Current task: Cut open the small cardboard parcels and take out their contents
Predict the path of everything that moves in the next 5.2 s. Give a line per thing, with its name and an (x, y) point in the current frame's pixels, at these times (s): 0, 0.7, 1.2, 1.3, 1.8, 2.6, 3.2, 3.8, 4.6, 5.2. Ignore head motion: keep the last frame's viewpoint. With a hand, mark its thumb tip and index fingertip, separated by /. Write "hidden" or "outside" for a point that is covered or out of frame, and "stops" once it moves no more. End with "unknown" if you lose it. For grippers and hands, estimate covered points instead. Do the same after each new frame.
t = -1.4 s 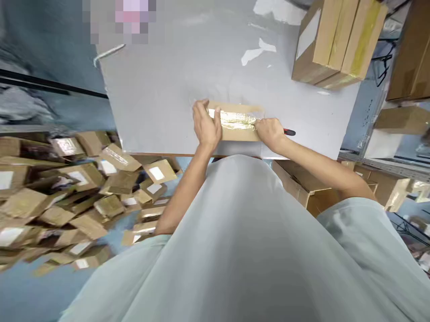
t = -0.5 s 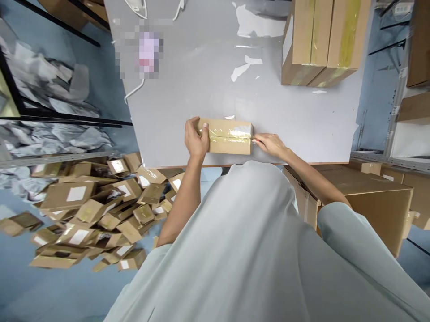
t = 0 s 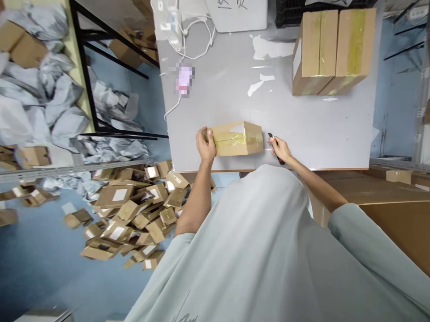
small taped cardboard box: (235, 139) (235, 140) (277, 129) (279, 133) (271, 137) (267, 134) (267, 132) (267, 134) (271, 137) (268, 137)
red and black utility knife: (276, 148) (279, 150) (309, 132) (309, 137) (300, 145) (258, 149) (257, 148) (257, 151) (260, 157) (304, 151)
left hand: (209, 131)/(207, 128) (206, 135)/(207, 131) (254, 140)/(254, 135) (257, 140)/(256, 136) (253, 135)/(250, 133) (251, 136)/(251, 134) (250, 135)/(250, 133) (249, 137)/(251, 134) (248, 138)/(252, 134) (246, 130)/(247, 127)
right hand: (269, 136)/(266, 143) (270, 136)/(270, 142) (303, 129)/(303, 122) (304, 134)/(303, 124) (294, 144)/(295, 133) (254, 150)/(254, 149) (254, 149)/(254, 150) (259, 154)/(260, 153) (265, 165)/(264, 167) (299, 144)/(297, 146)

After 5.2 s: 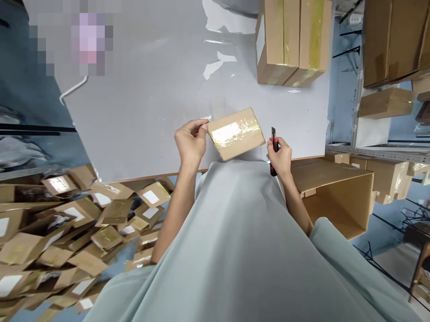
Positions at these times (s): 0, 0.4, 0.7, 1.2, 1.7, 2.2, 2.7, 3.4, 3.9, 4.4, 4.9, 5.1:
small taped cardboard box: (236, 133) (235, 130) (233, 131) (231, 130) (232, 130) (230, 133) (207, 143) (226, 135) (221, 133) (221, 131) (228, 134) (231, 134)
red and black utility knife: (275, 147) (271, 138) (265, 133) (262, 130) (260, 128) (271, 145) (250, 142) (228, 140) (216, 139) (230, 135) (242, 134) (250, 133)
left hand: (207, 125)/(209, 121) (256, 133)/(258, 126) (255, 134)/(257, 126) (256, 134)/(259, 125) (254, 134)/(258, 125) (247, 138)/(250, 127) (196, 158)/(187, 140) (211, 149)/(199, 130) (209, 147)/(203, 129) (209, 147)/(205, 129) (211, 147)/(206, 129) (213, 147)/(207, 128)
right hand: (269, 140)/(268, 142) (269, 139)/(265, 132) (262, 134)/(260, 125) (261, 131)/(258, 125) (262, 134)/(260, 133) (269, 142)/(265, 141) (240, 133)/(250, 143) (223, 140)/(230, 141) (209, 141)/(218, 139) (213, 137)/(211, 135) (224, 136)/(223, 137) (235, 135)/(234, 137)

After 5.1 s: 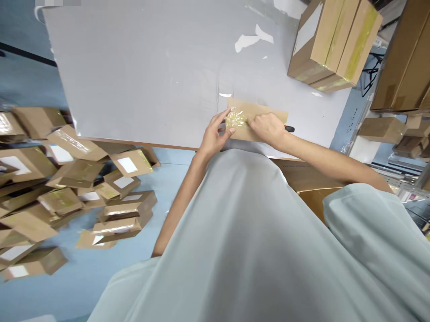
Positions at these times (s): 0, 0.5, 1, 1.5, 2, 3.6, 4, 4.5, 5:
small taped cardboard box: (255, 122) (255, 122) (239, 124) (240, 124) (241, 124) (260, 122) (261, 121) (260, 118) (260, 117)
red and black utility knife: (273, 126) (301, 132) (284, 140) (288, 144) (280, 136) (293, 128) (253, 135) (241, 128) (240, 127)
left hand: (235, 131)/(230, 109) (238, 122)/(228, 104) (227, 102)/(207, 89) (226, 101)/(207, 89) (223, 103)/(206, 84) (231, 108)/(233, 109) (236, 111)/(234, 107) stops
right hand: (260, 124)/(255, 126) (288, 130)/(281, 129) (274, 137)/(266, 136) (277, 139)/(268, 136) (277, 136)/(275, 136) (290, 127)/(288, 115) (250, 136)/(250, 131) (241, 133)/(242, 119) (243, 133)/(243, 120)

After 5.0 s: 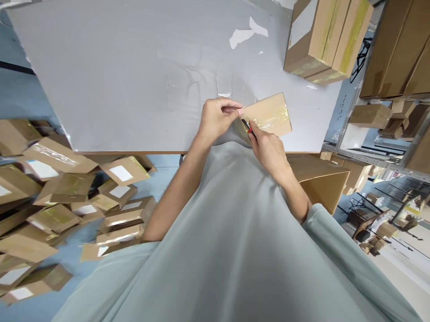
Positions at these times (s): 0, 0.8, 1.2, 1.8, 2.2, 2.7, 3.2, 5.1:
small taped cardboard box: (265, 117) (265, 121) (265, 121) (266, 118) (265, 120) (263, 120) (262, 120) (241, 119)
red and black utility knife: (249, 129) (250, 136) (254, 140) (324, 142) (315, 133) (310, 124) (300, 117) (316, 138)
left hand: (241, 112)/(243, 109) (241, 114)/(244, 113) (240, 114)/(242, 112) (287, 134)/(282, 110) (286, 142)/(284, 114) (286, 139)/(286, 115) (290, 138)/(286, 114) (209, 119)/(210, 114)
right hand: (253, 135)/(250, 121) (255, 145)/(252, 136) (255, 150)/(251, 143) (299, 138)/(294, 126) (289, 131)/(288, 118) (285, 124)/(287, 111) (286, 124)/(287, 116) (269, 131)/(267, 121)

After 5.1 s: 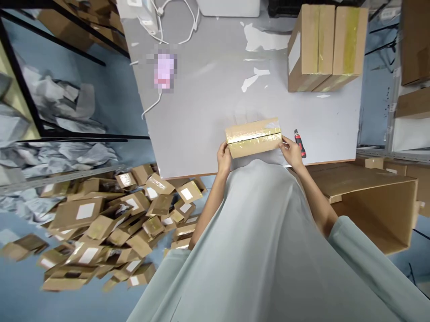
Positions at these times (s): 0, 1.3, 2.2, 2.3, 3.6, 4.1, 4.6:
small taped cardboard box: (253, 138) (264, 137) (244, 134) (256, 136) (259, 143) (259, 139) (257, 144)
left hand: (229, 143)/(231, 139) (243, 139)/(241, 136) (215, 136)/(211, 132) unknown
right hand: (278, 143)/(277, 135) (285, 137)/(282, 135) (271, 132)/(270, 138) (278, 135)/(279, 135) (274, 141)/(276, 130) (277, 111)/(280, 109) (265, 149)/(261, 147)

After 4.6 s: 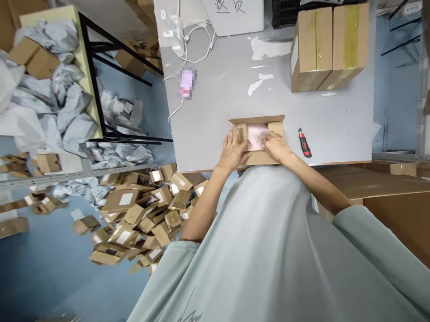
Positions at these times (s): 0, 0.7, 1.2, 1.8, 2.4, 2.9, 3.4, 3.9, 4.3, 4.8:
small taped cardboard box: (257, 140) (260, 140) (260, 140) (265, 138) (238, 124) stops
pink packet in white foam sleeve: (257, 137) (257, 137) (257, 137) (258, 135) (259, 131) (260, 130) (270, 132) (269, 132) (277, 136) (285, 135)
left hand: (249, 155)/(249, 144) (246, 147)/(238, 144) (250, 141)/(246, 141) (255, 138)/(254, 144) (240, 124)/(238, 113) (245, 129)/(244, 131) (252, 130)/(249, 132) (254, 131)/(254, 138) (254, 134)/(255, 144) (264, 137)/(261, 141)
right hand: (264, 145)/(261, 144) (278, 153)/(284, 139) (277, 154)/(282, 141) (276, 154)/(280, 142) (268, 132)/(272, 137) (277, 132)/(273, 133) (288, 130)/(290, 135) (290, 136)/(285, 138) (302, 125)/(292, 117) (288, 120)/(287, 127)

